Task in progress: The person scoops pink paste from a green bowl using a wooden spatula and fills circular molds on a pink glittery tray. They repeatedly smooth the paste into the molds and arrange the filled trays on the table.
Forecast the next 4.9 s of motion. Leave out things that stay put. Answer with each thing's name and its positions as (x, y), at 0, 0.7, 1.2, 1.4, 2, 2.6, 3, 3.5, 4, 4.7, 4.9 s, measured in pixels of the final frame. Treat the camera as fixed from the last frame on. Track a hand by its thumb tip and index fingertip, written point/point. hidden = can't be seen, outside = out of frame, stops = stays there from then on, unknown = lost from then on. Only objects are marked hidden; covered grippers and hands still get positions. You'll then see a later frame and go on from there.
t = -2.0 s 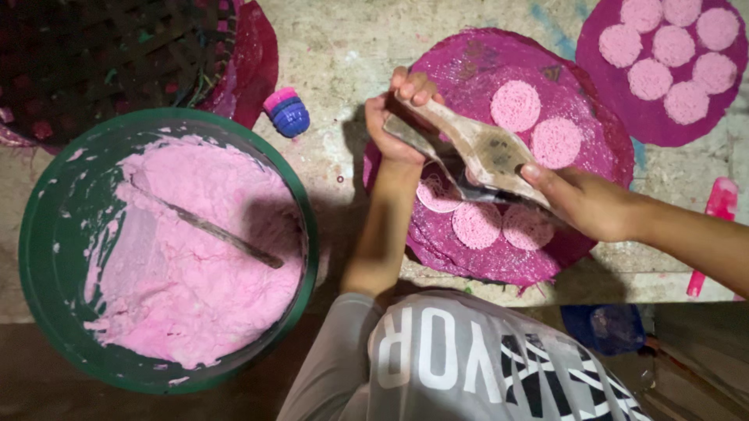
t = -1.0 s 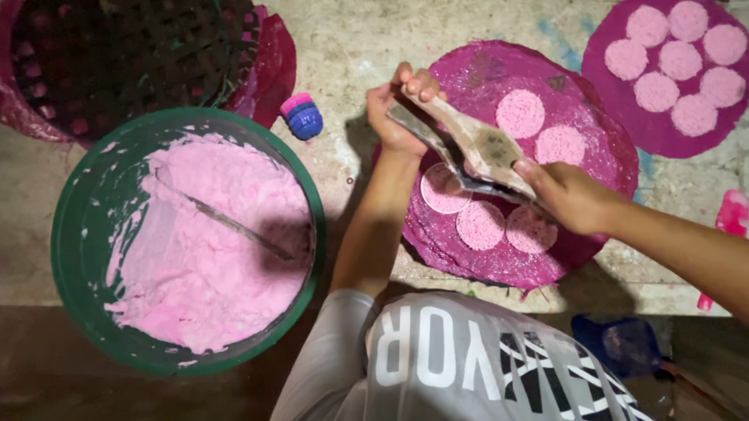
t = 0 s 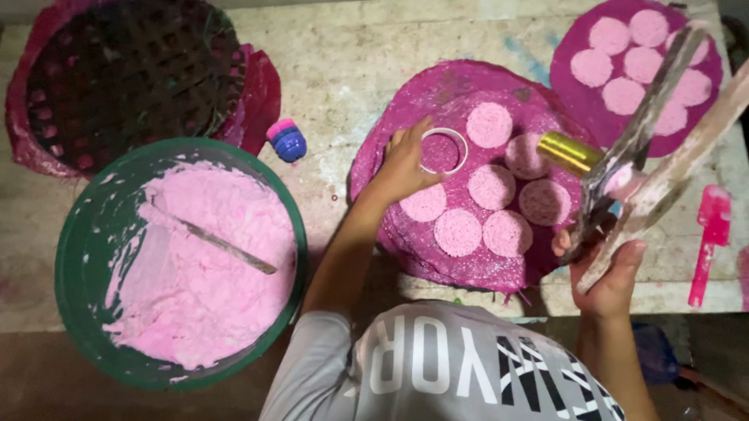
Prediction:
wooden hand press with brass nozzle: (630, 181) (475, 129) (464, 133) (460, 119) (468, 120) (477, 116) (545, 101) (638, 173) (378, 97) (328, 105) (328, 114)
white ring mold: (442, 151) (446, 158) (446, 158) (446, 158) (446, 158) (446, 158) (446, 158) (459, 154) (370, 271) (367, 271) hidden
left hand: (444, 182)/(427, 118) (372, 63)/(396, 69) (378, 85)/(391, 94) (372, 67)/(387, 79) (379, 66)/(395, 79) (396, 73)/(437, 76) (432, 157)/(420, 117) (466, 184)/(450, 113) (382, 302)/(343, 255) (375, 267)/(369, 237) (395, 235)/(395, 212)
right hand: (647, 246)/(597, 217) (514, 122)/(526, 180) (492, 126)/(523, 179) (492, 115)/(510, 150) (503, 121)/(524, 162) (518, 127)/(533, 164) (575, 137)/(547, 167) (638, 235)/(587, 224) (400, 165)/(401, 153) (341, 152)/(342, 111) (502, 133)/(516, 104)

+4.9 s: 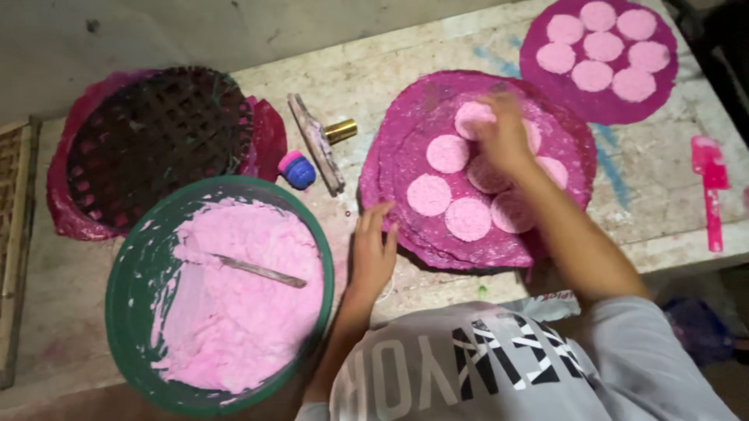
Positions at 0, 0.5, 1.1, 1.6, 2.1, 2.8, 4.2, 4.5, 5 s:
wooden hand press with brass nozzle: (320, 140) (320, 140) (320, 140) (320, 140) (320, 140) (317, 149) (488, 381) outside (274, 360)
round magenta sheet with pink patties: (483, 171) (483, 174) (497, 177) (677, 170) (655, 157) (626, 163) (626, 163) (626, 163) hidden
left hand: (395, 227)/(391, 206) (396, 172)/(387, 158) (421, 160)/(415, 157) (594, 117)/(589, 111) (454, 146)/(448, 129) (345, 295)/(340, 285) (504, 396)/(503, 376) outside (251, 419)/(258, 398)
right hand: (473, 125)/(479, 98) (566, 151)/(572, 148) (584, 146)/(592, 140) outside (697, 202)/(705, 188) (329, 177)/(332, 156) (565, 385)/(530, 333) outside (308, 281)/(287, 282)

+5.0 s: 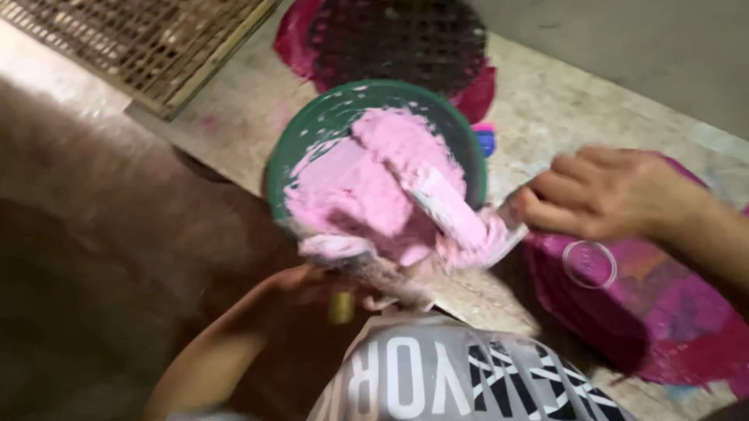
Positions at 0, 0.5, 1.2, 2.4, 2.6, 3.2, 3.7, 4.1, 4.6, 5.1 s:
wooden hand press with brass nozzle: (404, 257) (258, 163) (276, 158) (328, 183) (312, 181) (308, 190) (277, 151) (276, 119) (293, 130) (329, 181)
flat wooden spatula: (398, 186) (409, 188) hidden (378, 195) (414, 200) (412, 191) (423, 166) (368, 207) (386, 189) (394, 203)
left hand: (367, 282)/(378, 272) (282, 195)/(282, 184) (297, 191)/(292, 181) (352, 193)/(350, 175) (331, 201)/(326, 180) (324, 191)/(320, 165) (305, 168)/(286, 132) (295, 140)/(270, 105) (308, 149)/(285, 115) (342, 196)/(348, 163)
right hand: (535, 209)/(524, 195) (389, 176)/(393, 165) (415, 160)/(413, 150) (391, 200)/(374, 186) (449, 226)/(416, 195) (457, 212)/(432, 183) (440, 191)/(422, 161) (382, 223)/(366, 194) (395, 204)/(382, 179) (398, 216)/(380, 191)

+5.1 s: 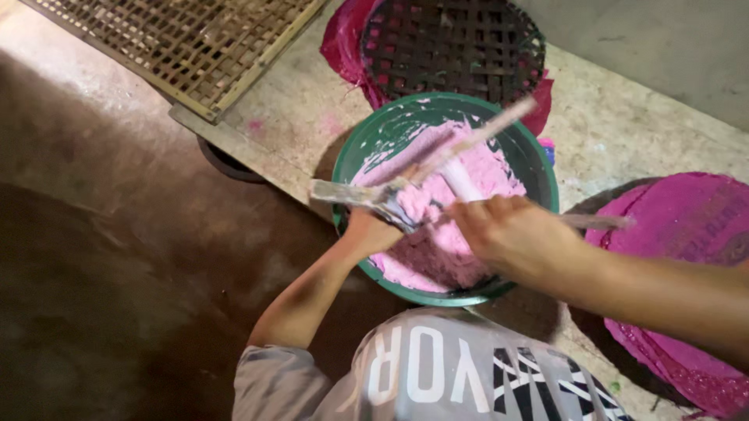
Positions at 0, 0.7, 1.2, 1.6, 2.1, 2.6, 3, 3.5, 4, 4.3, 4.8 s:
wooden hand press with brass nozzle: (398, 189) (364, 167) (364, 142) (351, 124) (587, 275) (739, 401) outside outside (695, 265) (708, 258) (686, 260)
flat wooden spatula: (468, 218) (501, 198) (453, 211) (429, 227) (443, 228) stops
left hand: (409, 206)/(417, 172) (396, 183)/(388, 163) (383, 168)/(365, 134) (365, 143)/(347, 124) (532, 310)/(554, 274) (739, 413)/outside outside/(738, 326) (656, 191)/(689, 194) (600, 187)/(619, 191) (624, 184)/(642, 188) (615, 177)/(632, 185)
right hand: (483, 234)/(465, 206) (542, 231)/(507, 183) (474, 226)/(460, 202) (453, 243)/(438, 223) (734, 228)/(662, 167) outside outside outside (747, 280)/(734, 346) outside (738, 288)/(720, 339)

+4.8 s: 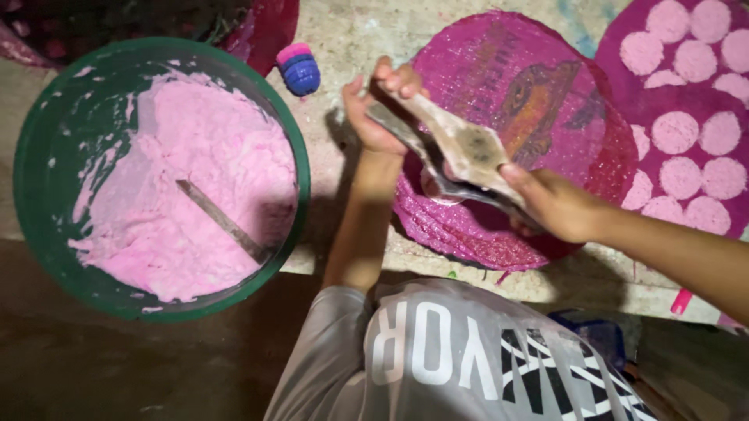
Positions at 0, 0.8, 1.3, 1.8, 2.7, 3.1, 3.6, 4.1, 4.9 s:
wooden hand press with brass nozzle: (459, 152) (460, 156) (620, 193) (645, 212) (637, 210) (633, 205) (519, 151) (452, 87) (448, 86)
white ring mold: (445, 184) (445, 184) (445, 184) (445, 184) (458, 181) (449, 119) (440, 128) stops
left hand: (358, 76)/(379, 81) (350, 84)/(393, 73) (427, 213)/(430, 178) (432, 198)/(421, 151) (452, 213)/(446, 138) (447, 149)/(431, 75) (440, 100)/(453, 57) (334, 18)/(362, 33) (342, 8)/(368, 30)
right hand: (509, 163)/(511, 211) (506, 187)/(499, 199) (633, 271)/(581, 231) (660, 284)/(602, 238) (650, 283)/(590, 236) (648, 272)/(588, 227) (570, 187)/(527, 217) (499, 87)/(515, 143) (492, 99)/(500, 133)

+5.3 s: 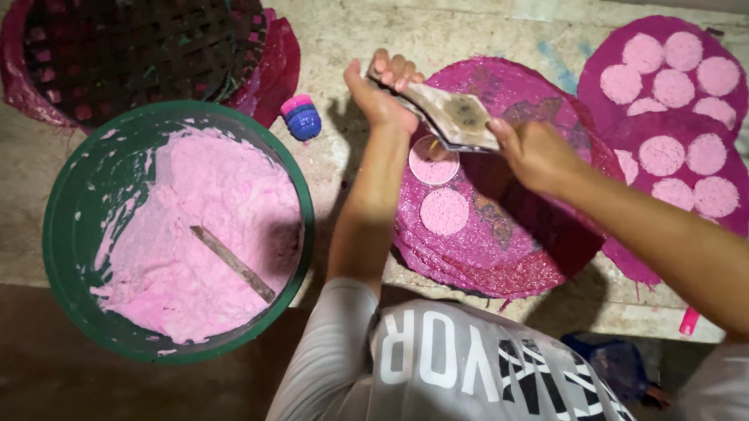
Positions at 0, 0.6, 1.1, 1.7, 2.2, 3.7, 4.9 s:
wooden hand press with brass nozzle: (451, 119) (467, 122) (570, 123) (692, 221) (511, 398) (44, 303) outside
white ring mold: (434, 160) (434, 160) (442, 160) (473, 113) stops
flat wooden spatula: (231, 261) (231, 261) (231, 261) (231, 261) (231, 261) (252, 272) (186, 232)
left hand: (356, 60)/(378, 75) (382, 86)/(436, 104) (433, 162)/(407, 107) (491, 145)/(467, 63) (529, 387)/(548, 373) (77, 319)/(66, 297) outside
right hand: (496, 121)/(512, 162) (516, 134)/(519, 161) (605, 170)/(557, 183) (691, 279)/(629, 256) outside/(625, 403) (198, 288)/(210, 265) (187, 261)/(170, 245)

